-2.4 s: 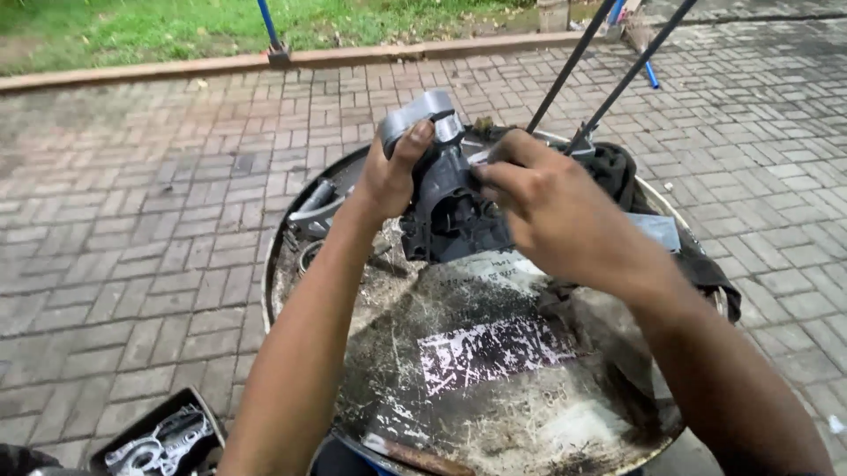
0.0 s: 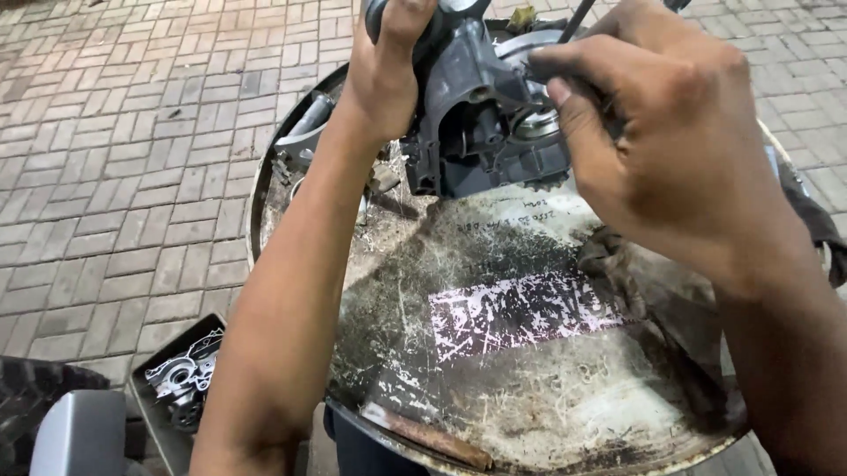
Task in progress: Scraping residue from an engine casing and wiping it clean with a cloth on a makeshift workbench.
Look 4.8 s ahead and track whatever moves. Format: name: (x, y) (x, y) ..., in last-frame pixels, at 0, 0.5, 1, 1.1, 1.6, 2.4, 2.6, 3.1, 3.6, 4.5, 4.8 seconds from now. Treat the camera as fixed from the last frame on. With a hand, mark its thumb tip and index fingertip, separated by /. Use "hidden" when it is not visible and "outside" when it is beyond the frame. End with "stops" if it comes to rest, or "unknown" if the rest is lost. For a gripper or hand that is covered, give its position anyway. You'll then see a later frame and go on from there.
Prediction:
grey metal engine casing: hidden (488, 102) (465, 72) (460, 67) (457, 67) (459, 73) (478, 77) (472, 86) (467, 79) (525, 104) (513, 100)
small dark piece of sandpaper: (582, 95) (592, 122) (513, 122) (497, 135) (481, 138) (478, 167) (498, 169) (497, 160) (503, 159) (567, 129) (563, 122)
right hand: (554, 91)/(539, 62) (568, 120)/(541, 96) (514, 142)/(505, 134) (509, 155)/(503, 155) (471, 150)/(472, 140) (429, 181)/(456, 166) (459, 192)/(469, 175) (453, 184)/(488, 163) (439, 166)/(485, 145) (506, 176)/(504, 151) (502, 170)/(488, 101)

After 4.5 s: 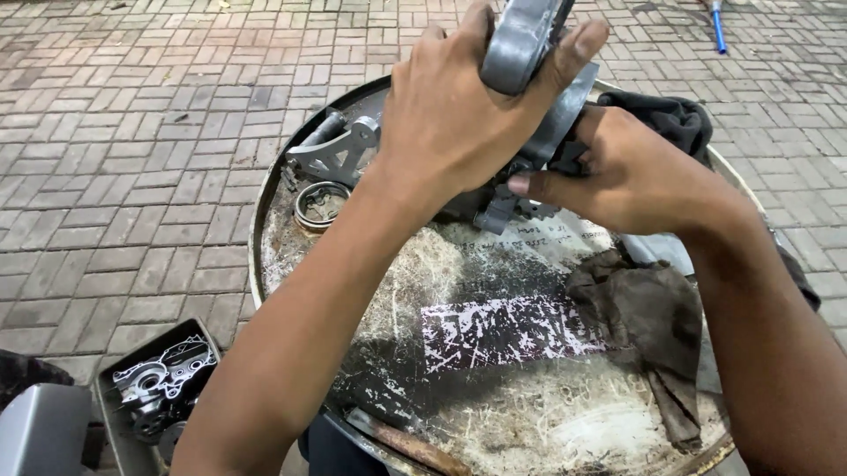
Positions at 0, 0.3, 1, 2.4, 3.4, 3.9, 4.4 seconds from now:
grey metal engine casing: (532, 132) (521, 128) (490, 113) (516, 116) (517, 93) (517, 82) (470, 96)
small dark piece of sandpaper: (566, 159) (564, 152) hidden hidden hidden hidden (506, 177)
left hand: (583, 51)/(516, 69) (557, 36)/(503, 92) (544, 21)/(461, 91) (554, 54)/(483, 7) (575, 60)/(469, 31) (573, 75)/(471, 45) (508, 21)/(426, 19)
right hand: (510, 196)/(508, 173) (506, 189)/(498, 128) (471, 154)/(538, 135) (501, 140)/(546, 165) (630, 178)/(676, 205) (599, 274)/(557, 282) (483, 193)/(500, 133)

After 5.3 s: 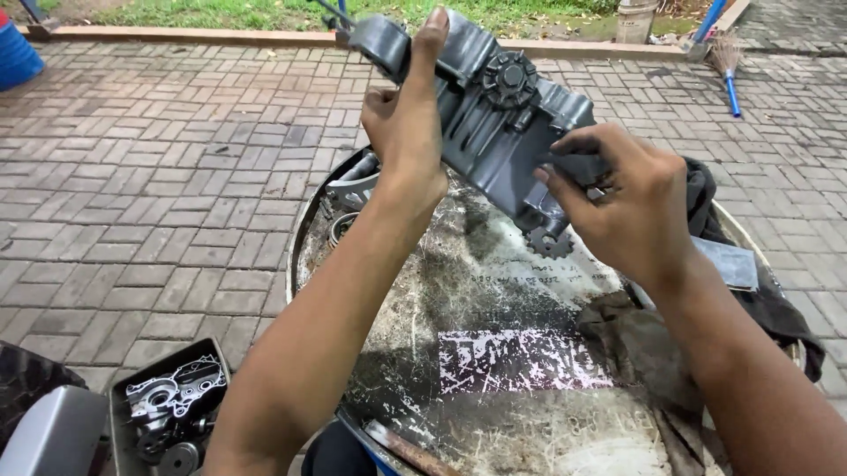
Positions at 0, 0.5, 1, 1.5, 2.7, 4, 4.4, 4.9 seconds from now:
grey metal engine casing: (487, 126) (515, 99) (515, 97) (518, 102) (533, 136) (532, 136) (553, 131) (551, 142)
small dark piece of sandpaper: (577, 165) (613, 148) (568, 168) (553, 179) (568, 181) hidden hidden hidden
left hand: (435, 27)/(412, 82) (496, 41)/(456, 57) (504, 47)/(461, 66) (508, 51)/(444, 68) (500, 91)/(471, 107) (552, 111)/(504, 94) (545, 102)/(501, 83) (580, 111)/(538, 85)
right hand: (543, 170)/(560, 152) (570, 144)/(597, 124) (543, 169)/(546, 156) (551, 180)/(535, 174) (555, 175)/(556, 177) (564, 144)/(569, 159) (556, 169)/(548, 192) (580, 161)/(573, 173)

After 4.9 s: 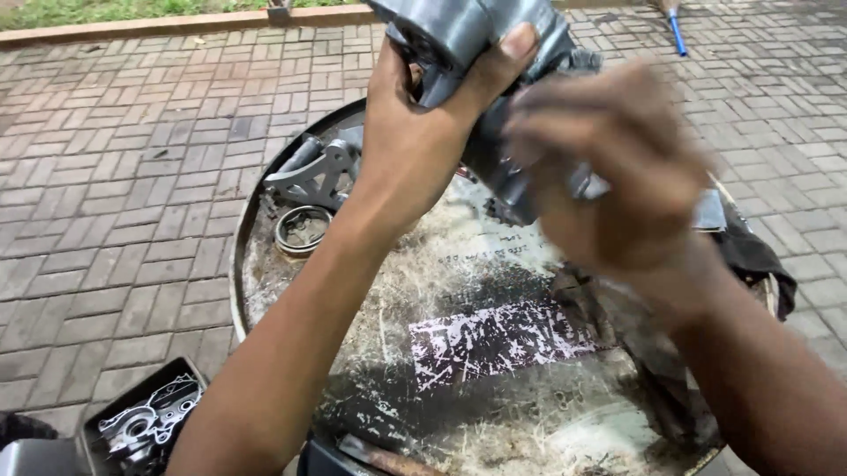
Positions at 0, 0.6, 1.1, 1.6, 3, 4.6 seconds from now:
grey metal engine casing: (492, 99) (512, 124) (523, 122) (550, 137) (492, 153) (467, 162)
small dark piece of sandpaper: hidden (575, 111) (590, 104) (632, 100) (561, 145) (556, 126)
left hand: (516, 52)/(471, 31) (553, 92)/(499, 44) (543, 77)/(494, 42) (580, 84)/(531, 29) (557, 97)/(492, 32) (546, 102)/(505, 73)
right hand: (530, 119)/(523, 134) (594, 89)/(569, 84) (554, 82)/(573, 79) (573, 81)/(598, 86) (532, 141)/(534, 122) (514, 134)/(549, 122)

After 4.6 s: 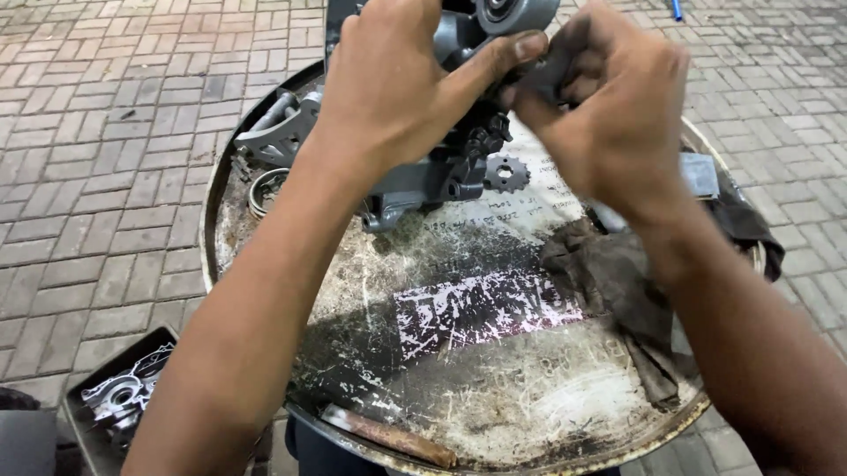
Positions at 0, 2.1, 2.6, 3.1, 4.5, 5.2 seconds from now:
grey metal engine casing: (447, 112) hidden (429, 128) (427, 129) (428, 105) (424, 100)
small dark piece of sandpaper: (545, 74) (548, 83) (523, 93) (531, 96) (611, 47) (517, 83)
right hand: (499, 83)/(538, 69) (510, 76)/(538, 92) (501, 98)/(511, 103) (508, 95)/(520, 93) (553, 57)/(593, 55) (506, 89)/(509, 64)

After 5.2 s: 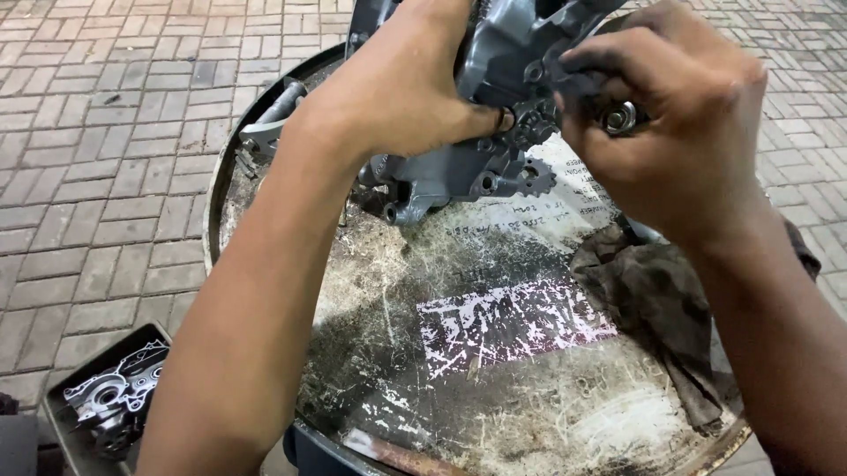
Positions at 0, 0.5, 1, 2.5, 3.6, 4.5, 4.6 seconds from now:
small dark piece of sandpaper: (578, 79) (581, 68) (578, 56) (577, 56) (589, 50) (588, 45) (584, 44)
left hand: (499, 117)/(515, 47) (493, 119)/(508, 47) (491, 117)/(498, 50) (484, 115)/(500, 23) (490, 118)/(496, 30) (491, 117)/(498, 17) (489, 115)/(501, 18)
right hand: (564, 86)/(571, 58) (567, 75)/(558, 70) (579, 73)/(563, 63) (579, 84)/(561, 68) (580, 64)/(567, 56) (604, 73)/(566, 49) (575, 78)/(556, 56)

